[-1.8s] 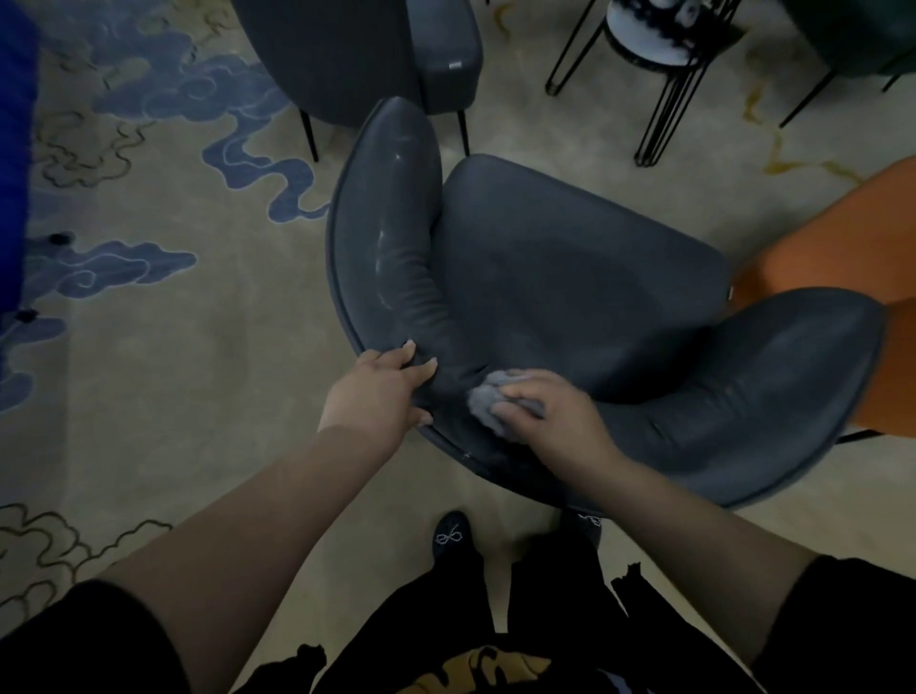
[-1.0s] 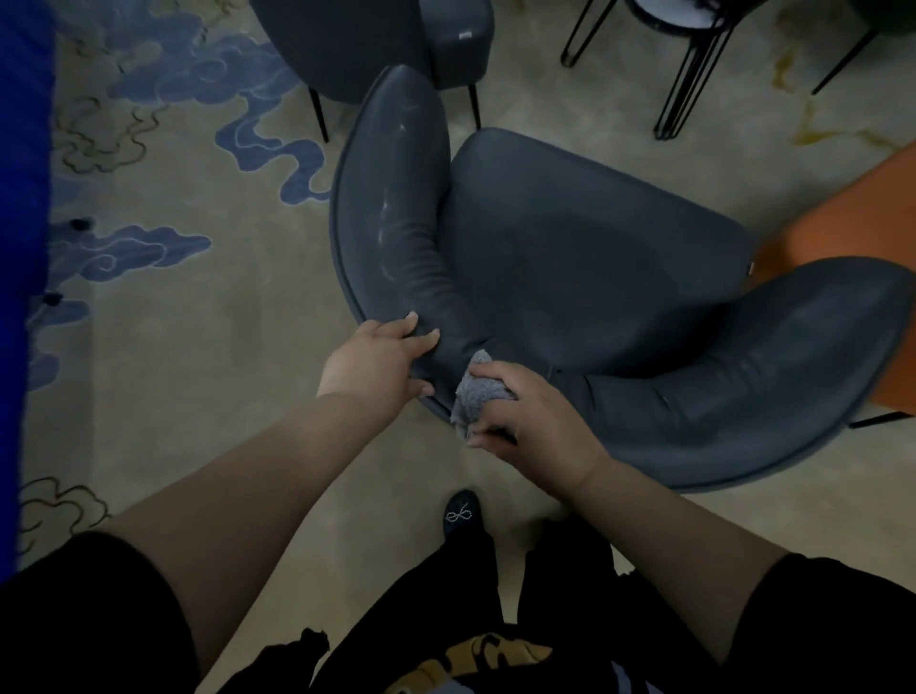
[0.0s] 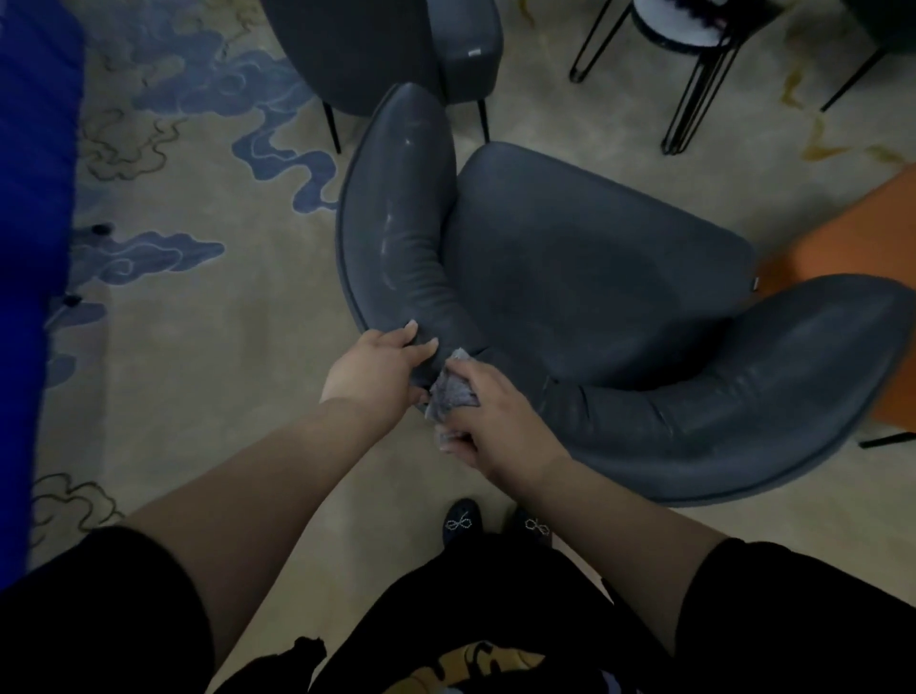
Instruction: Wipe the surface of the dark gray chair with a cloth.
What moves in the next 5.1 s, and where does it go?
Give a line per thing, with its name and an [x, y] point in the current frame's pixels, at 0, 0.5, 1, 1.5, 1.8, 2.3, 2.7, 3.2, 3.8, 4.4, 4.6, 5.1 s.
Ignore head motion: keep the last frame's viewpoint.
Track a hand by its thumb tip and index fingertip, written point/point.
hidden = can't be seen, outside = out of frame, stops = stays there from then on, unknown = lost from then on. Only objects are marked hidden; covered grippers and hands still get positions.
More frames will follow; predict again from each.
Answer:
small gray cloth: [451, 393] [481, 391] [484, 366] [470, 390] [456, 388] [479, 381] [509, 361] [451, 322] [371, 274] [371, 232] [415, 219] [389, 177]
left hand: [425, 389]/[435, 331] [436, 408]/[399, 394] [448, 421]/[420, 415] [448, 420]/[420, 412] [445, 423]/[419, 412] [427, 397]/[388, 369] [460, 389]/[442, 346] [366, 316]/[368, 287] [318, 248]/[336, 222] [361, 207]/[369, 167] [372, 221]/[374, 164] [359, 170]/[372, 134]
right hand: [443, 441]/[451, 428] [471, 420]/[471, 415] [479, 397]/[478, 394] [476, 428]/[475, 433] [460, 430]/[445, 396] [478, 420]/[470, 409] [501, 384]/[486, 362] [450, 336]/[439, 295] [368, 283]/[373, 254] [365, 238]/[374, 211] [424, 218]/[424, 204] [379, 184]/[402, 150]

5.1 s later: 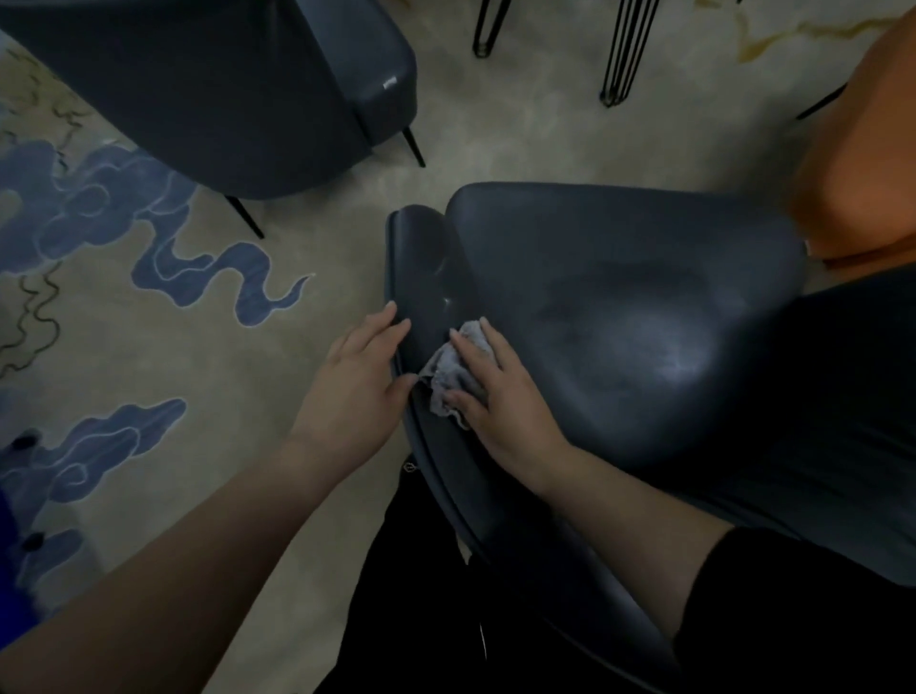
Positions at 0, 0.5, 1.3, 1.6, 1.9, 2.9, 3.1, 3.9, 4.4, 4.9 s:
small gray cloth: [455, 372] [445, 287] [459, 269] [487, 356] [573, 381] [608, 385] [532, 364] [291, 224] [274, 51] outside
left hand: [409, 375]/[402, 318] [430, 344]/[391, 242] [431, 348]/[394, 235] [429, 348]/[393, 237] [432, 338]/[404, 255] [423, 402]/[423, 346] [316, 385]/[322, 335] [21, 258]/[37, 244] [70, 111]/[80, 87] [42, 11]/outside
right hand: [448, 387]/[455, 326] [434, 297]/[453, 252] [454, 270]/[452, 253] [484, 357]/[482, 328] [573, 376]/[563, 357] [605, 380]/[593, 358] [527, 362]/[520, 334] [284, 215]/[274, 198] [269, 52]/[253, 25] outside

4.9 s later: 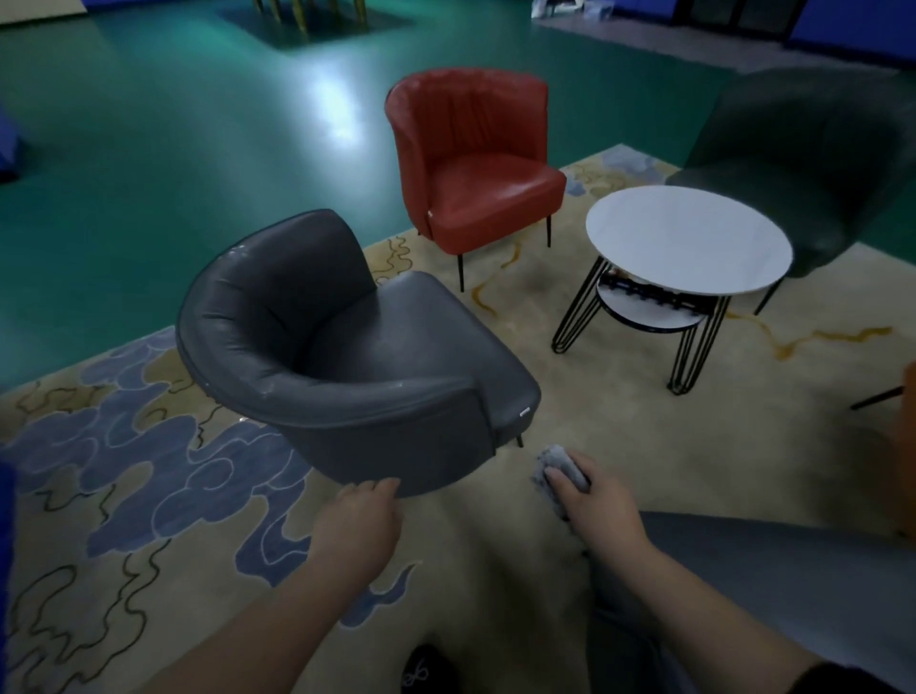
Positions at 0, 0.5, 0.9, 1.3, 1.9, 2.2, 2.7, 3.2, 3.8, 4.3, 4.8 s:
small gray cloth: [557, 474] [507, 377] [530, 310] [500, 256] [440, 242] [421, 249] [418, 310] [408, 387] [392, 383] [334, 383] [328, 396]
left hand: [395, 498]/[397, 469] [376, 410]/[376, 390] [407, 347]/[401, 333] [411, 313]/[399, 305] [391, 308]/[375, 307] [408, 311]/[386, 317] [442, 359]/[416, 374] [442, 385]/[402, 411] [429, 380]/[393, 403] [414, 380]/[375, 405] [413, 379]/[375, 406]
right hand: [548, 465]/[545, 461] [504, 370]/[497, 361] [526, 306]/[520, 302] [496, 256]/[489, 255] [437, 243]/[432, 244] [415, 252]/[411, 250] [416, 308]/[405, 310] [421, 387]/[409, 395] [401, 380]/[388, 387] [344, 383]/[324, 384] [334, 390]/[318, 395]

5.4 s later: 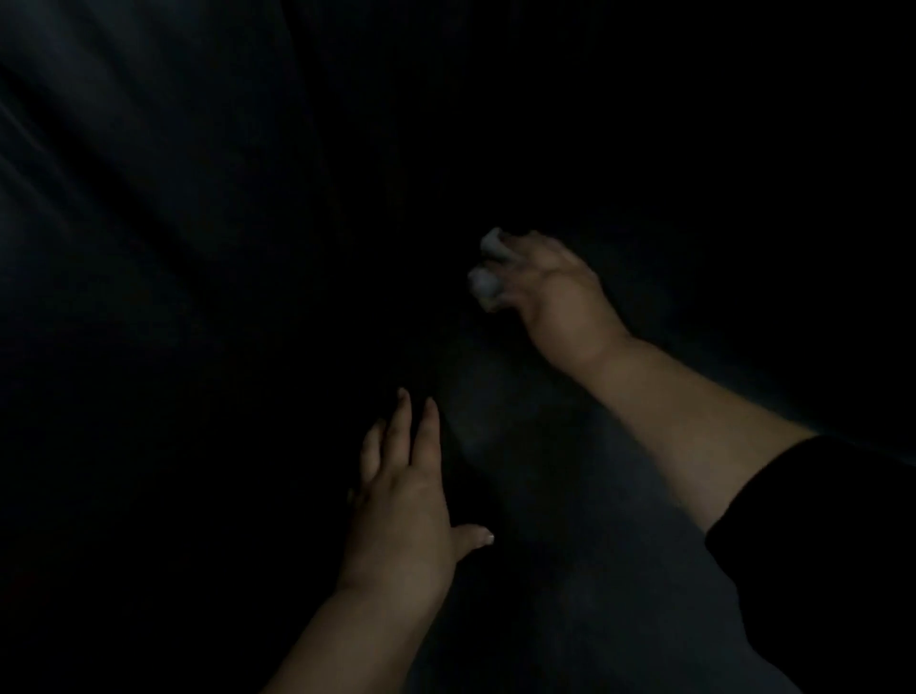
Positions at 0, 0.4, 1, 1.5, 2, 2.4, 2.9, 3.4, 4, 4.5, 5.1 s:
small gray cloth: [491, 269] [553, 269] [651, 269] [746, 341] [573, 423] [717, 394] [610, 502] outside [648, 606] [609, 681] outside
left hand: [495, 518]/[423, 384] [505, 512]/[446, 377] [540, 465]/[508, 345] [536, 464]/[501, 359] [508, 493]/[490, 413] [500, 505]/[489, 427] [522, 547]/[521, 465] [559, 555]/[564, 477] [558, 582]/[568, 506] [518, 598]/[525, 521] outside/[530, 578]

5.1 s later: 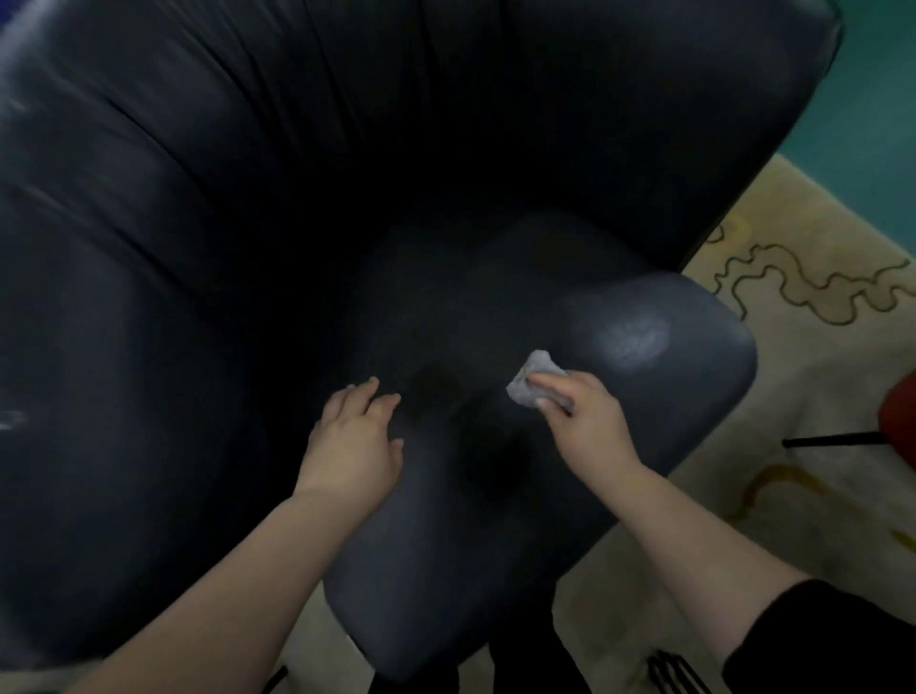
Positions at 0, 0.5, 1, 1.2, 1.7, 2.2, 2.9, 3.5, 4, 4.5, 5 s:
small gray cloth: [535, 381] [433, 304] [123, 323] [13, 311] [22, 336] outside [39, 390] outside [9, 224] [9, 179] outside
left hand: [402, 430]/[395, 382] [150, 395]/[167, 324] outside outside outside outside outside outside outside outside outside
right hand: [540, 401]/[525, 376] [436, 329]/[421, 280] [125, 353]/[111, 281] [17, 348]/[6, 271] [20, 382]/outside outside [34, 419]/[25, 388] outside outside/[25, 189] outside/[37, 148] outside

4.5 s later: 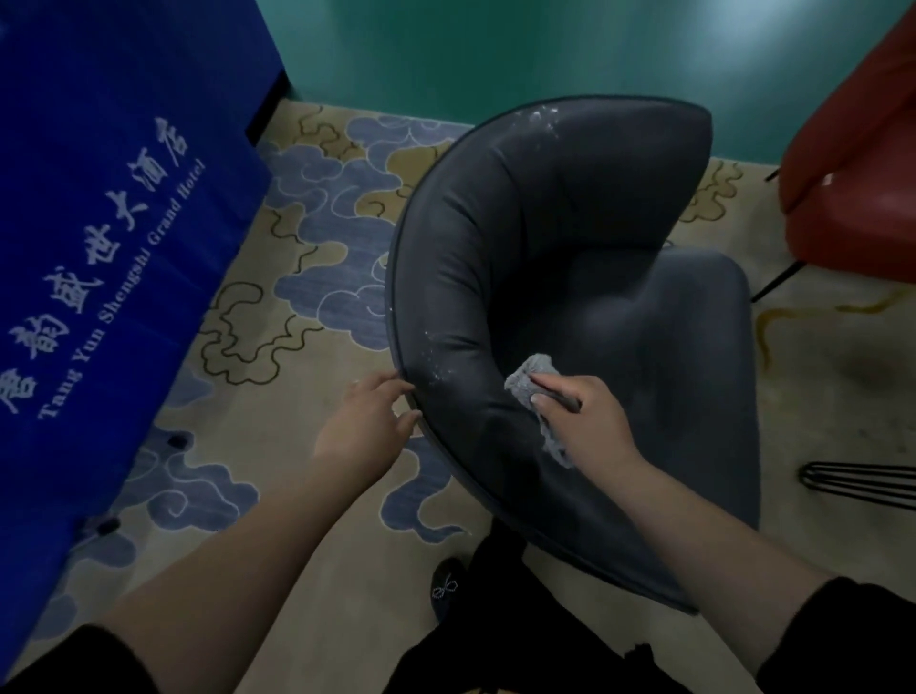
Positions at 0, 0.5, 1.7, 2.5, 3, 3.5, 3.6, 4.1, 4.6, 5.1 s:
small gray cloth: [537, 392] [438, 340] [418, 301] [464, 384] [407, 276] [451, 319] [427, 303] [500, 354] [449, 251] [471, 192]
left hand: [416, 406]/[412, 382] [389, 321]/[388, 297] [405, 285]/[431, 246] [406, 289]/[431, 249] [399, 275]/[431, 246] [402, 279]/[432, 248] [403, 279]/[432, 247] [391, 253]/[418, 226] [397, 196]/[425, 185] [430, 156]/[457, 149]
right hand: [536, 395]/[531, 371] [438, 377]/[426, 356] [401, 315]/[410, 296] [456, 404]/[453, 380] [379, 293]/[388, 291] [436, 330]/[439, 324] [411, 318]/[420, 310] [489, 357]/[497, 345] [439, 260]/[450, 243] [460, 194]/[498, 185]

